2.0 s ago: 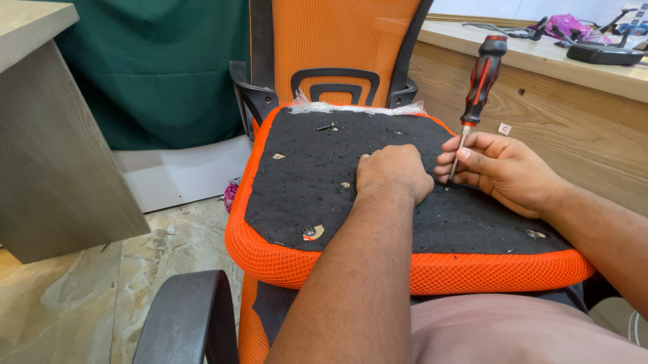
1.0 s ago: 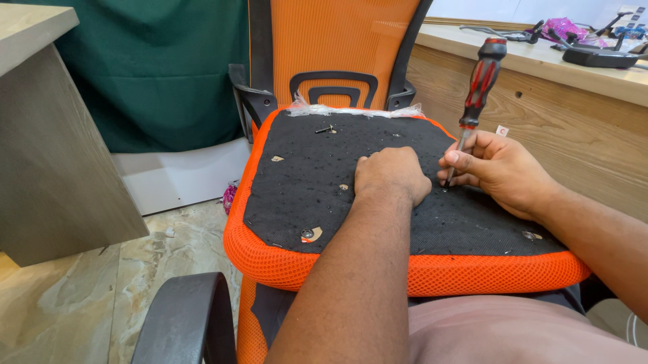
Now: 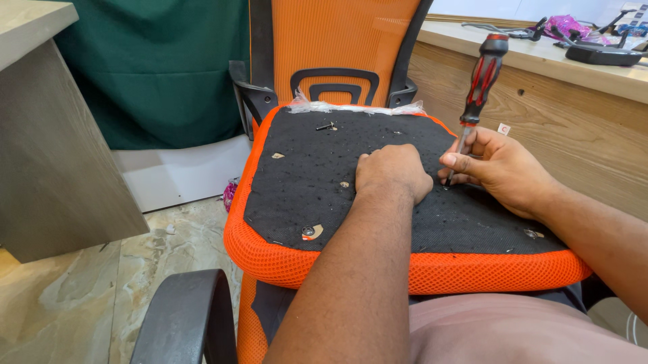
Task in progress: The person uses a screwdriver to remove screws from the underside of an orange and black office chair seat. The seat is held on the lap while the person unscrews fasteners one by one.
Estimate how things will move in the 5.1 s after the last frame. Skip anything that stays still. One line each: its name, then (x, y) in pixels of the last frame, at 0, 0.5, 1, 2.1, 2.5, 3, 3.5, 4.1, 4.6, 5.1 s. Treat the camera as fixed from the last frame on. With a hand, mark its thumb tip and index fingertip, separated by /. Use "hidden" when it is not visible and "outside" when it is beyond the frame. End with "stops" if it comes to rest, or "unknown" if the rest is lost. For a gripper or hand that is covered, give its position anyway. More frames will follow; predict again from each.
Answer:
red and black screwdriver: (477, 96) (488, 99) (494, 98) (481, 88) (449, 98) (445, 101) (431, 70) (441, 89) stops
orange and black chair seat cushion: (387, 194) (388, 193) (390, 191) (403, 185) (396, 186) stops
left hand: (416, 180)/(409, 175) (409, 177)/(404, 165) (364, 170)/(368, 170) (352, 177)/(359, 166) (368, 155)/(378, 151) (389, 175)/(382, 165) (396, 177)/(392, 165) (386, 176)/(392, 171) (394, 179)/(395, 181) (384, 178)/(391, 172)
right hand: (451, 158)/(450, 156) (459, 150)/(452, 153) (467, 143)/(461, 148) (472, 126)/(462, 126) (445, 137)/(437, 130) (442, 138)/(435, 133) (427, 109)/(419, 104) (432, 125)/(426, 119) stops

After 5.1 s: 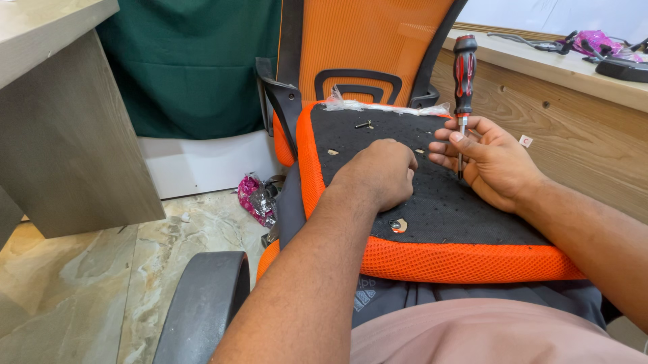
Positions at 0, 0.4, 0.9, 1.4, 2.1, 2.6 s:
red and black screwdriver: (464, 96) (462, 96) (460, 97) (448, 105) stops
left hand: (407, 178)/(413, 172) (404, 180)/(413, 184) (403, 177)/(411, 177) (418, 179)/(418, 176) (421, 187)/(446, 172) (397, 186)/(407, 173)
right hand: (456, 132)/(451, 125) (456, 132)/(451, 125) (455, 133)/(450, 126) (449, 138)/(440, 133) (455, 137)/(447, 135) (455, 137)/(449, 134)

